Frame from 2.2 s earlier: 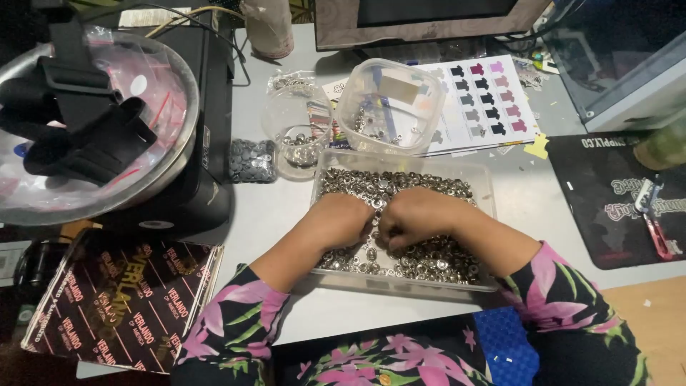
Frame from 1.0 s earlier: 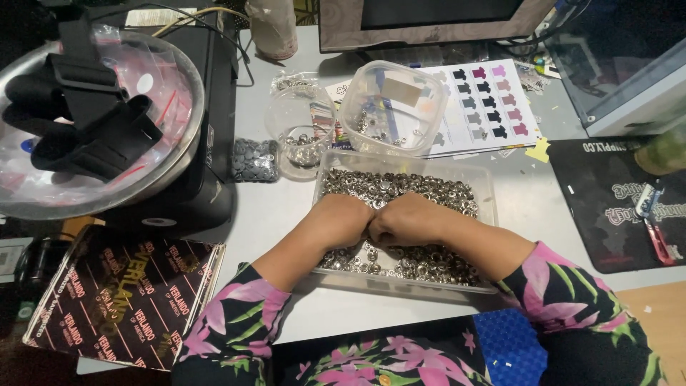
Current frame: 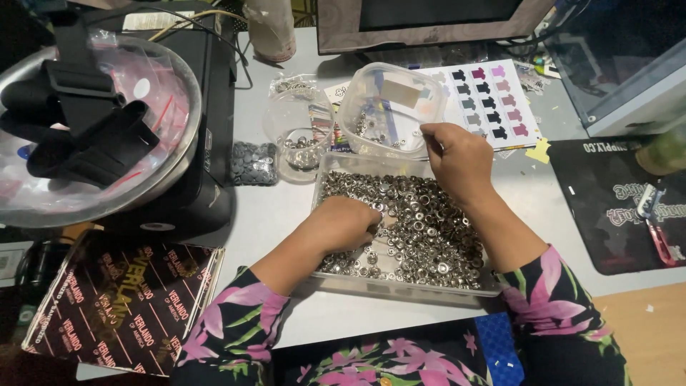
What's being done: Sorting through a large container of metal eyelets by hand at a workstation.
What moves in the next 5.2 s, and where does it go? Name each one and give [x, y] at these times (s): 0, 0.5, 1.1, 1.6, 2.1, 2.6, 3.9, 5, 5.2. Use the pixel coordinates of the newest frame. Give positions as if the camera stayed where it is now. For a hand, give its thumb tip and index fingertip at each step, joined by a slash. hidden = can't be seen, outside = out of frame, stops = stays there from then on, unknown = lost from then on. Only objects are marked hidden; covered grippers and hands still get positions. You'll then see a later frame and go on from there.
left hand: [365, 238]/[372, 228] [360, 233]/[365, 236] [360, 226]/[371, 219] [363, 238]/[367, 239] [364, 241]/[373, 243] [373, 247]/[383, 241] [372, 228]/[388, 220] [360, 229]/[374, 227] [358, 229]/[369, 228]
right hand: [430, 136]/[422, 133] [402, 182]/[394, 185] [404, 200]/[397, 205] [410, 233]/[408, 231] [417, 203]/[409, 208] [406, 235]/[403, 237] [428, 191]/[420, 192] [411, 231]/[397, 218] [428, 203]/[424, 209]

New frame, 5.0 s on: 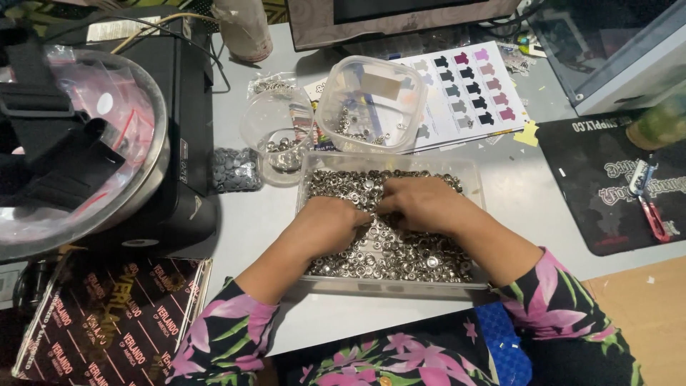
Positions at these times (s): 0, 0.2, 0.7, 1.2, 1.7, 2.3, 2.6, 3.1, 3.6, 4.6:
left hand: [347, 229]/[362, 227] [346, 229]/[358, 227] [345, 239]/[374, 225] [354, 241]/[375, 224] [356, 237]/[365, 225] [361, 252]/[367, 246] [361, 253]/[364, 249] [364, 269]/[373, 259] [350, 237]/[356, 222] [404, 253]/[408, 249]
right hand: [401, 227]/[386, 216] [417, 197]/[414, 203] [405, 200]/[399, 199] [418, 191]/[423, 198] [403, 206]/[396, 210] [397, 221]/[395, 220] [417, 275]/[398, 260] [401, 204]/[387, 215] [444, 268]/[416, 232] [425, 224]/[416, 218]

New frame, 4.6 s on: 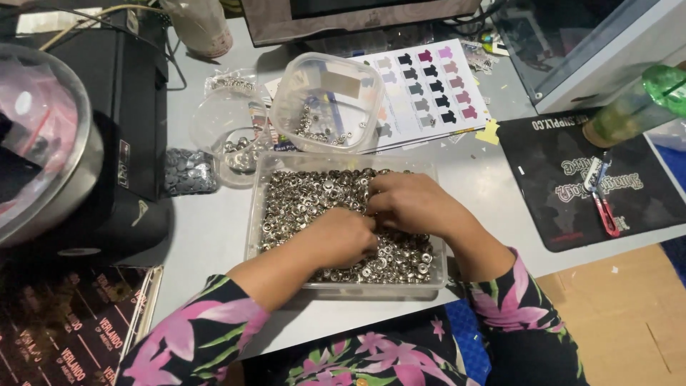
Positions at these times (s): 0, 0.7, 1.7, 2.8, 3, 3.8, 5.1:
left hand: [361, 253]/[365, 249] [336, 222]/[341, 224] [342, 221]/[347, 225] [349, 219]/[350, 225] [347, 216]/[348, 217] [349, 221]/[356, 223] [351, 225]/[355, 224]
right hand: [382, 224]/[373, 217] [388, 210]/[384, 210] [397, 203]/[389, 210] [375, 228]/[381, 225] [376, 227]/[381, 223] [379, 224]/[380, 226] [380, 234]/[381, 233]

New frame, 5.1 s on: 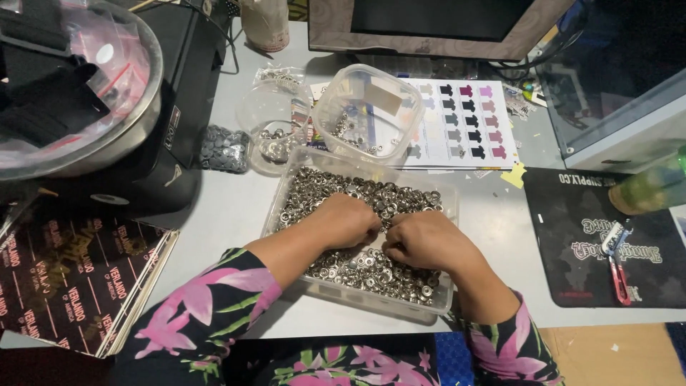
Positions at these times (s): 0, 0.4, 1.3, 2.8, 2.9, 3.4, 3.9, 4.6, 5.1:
left hand: [365, 237]/[368, 237] [361, 235]/[365, 238] [364, 157]/[366, 157] [366, 254]/[368, 249] [366, 262]/[367, 252] [364, 259]/[364, 250] [372, 256]/[373, 252] [359, 140]/[361, 138] [376, 259]/[380, 254]
right hand: [392, 252]/[392, 251] [391, 234]/[392, 234] [398, 240]/[394, 228] [396, 272]/[399, 267] [391, 268]/[397, 261] [388, 258]/[389, 261] [399, 257]/[401, 259] [398, 258]/[397, 258] [400, 254]/[407, 253]

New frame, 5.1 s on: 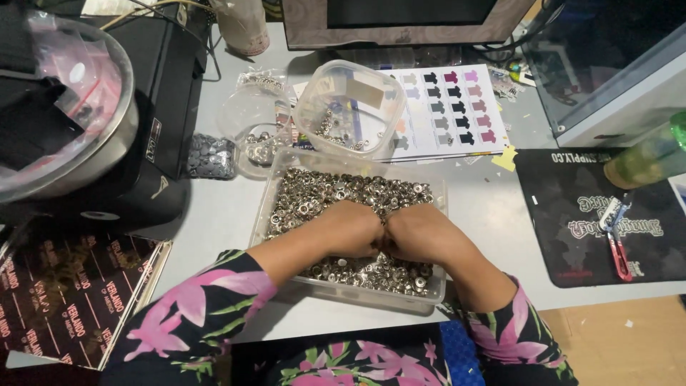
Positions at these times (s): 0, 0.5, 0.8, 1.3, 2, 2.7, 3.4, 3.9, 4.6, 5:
left hand: [369, 252]/[373, 247] [370, 258]/[369, 255] [372, 255]/[369, 250] [369, 220]/[370, 216] [335, 132]/[334, 136] [357, 223]/[362, 223] [362, 242]/[368, 243] [384, 258]/[386, 259] [362, 133]/[358, 144] [340, 130]/[341, 132]
right hand: [393, 246]/[401, 244] [394, 245]/[402, 241] [395, 243]/[401, 243] [398, 240]/[400, 243] [399, 227]/[394, 228] [406, 218]/[401, 217] [405, 235]/[404, 239] [405, 231]/[407, 236] [411, 219]/[406, 225] [408, 223]/[402, 225]

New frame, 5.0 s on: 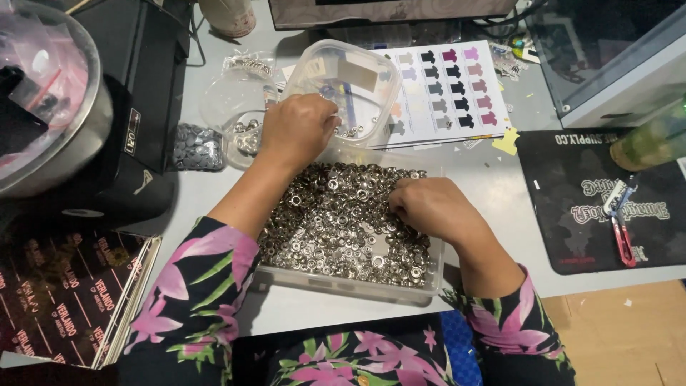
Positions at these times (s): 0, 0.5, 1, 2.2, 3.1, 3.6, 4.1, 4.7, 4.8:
left hand: [330, 118]/[330, 120] [356, 237]/[357, 232] [342, 217]/[341, 211] [350, 236]/[356, 228] [340, 129]/[343, 129] [360, 163]/[366, 161] [372, 222]/[379, 225] [348, 222]/[357, 223] [363, 224]/[373, 223]
right hand: [403, 214]/[397, 216] [383, 242]/[379, 243] [404, 213]/[398, 217] [399, 217]/[396, 217] [399, 216]/[396, 217] [404, 203]/[395, 206] stops

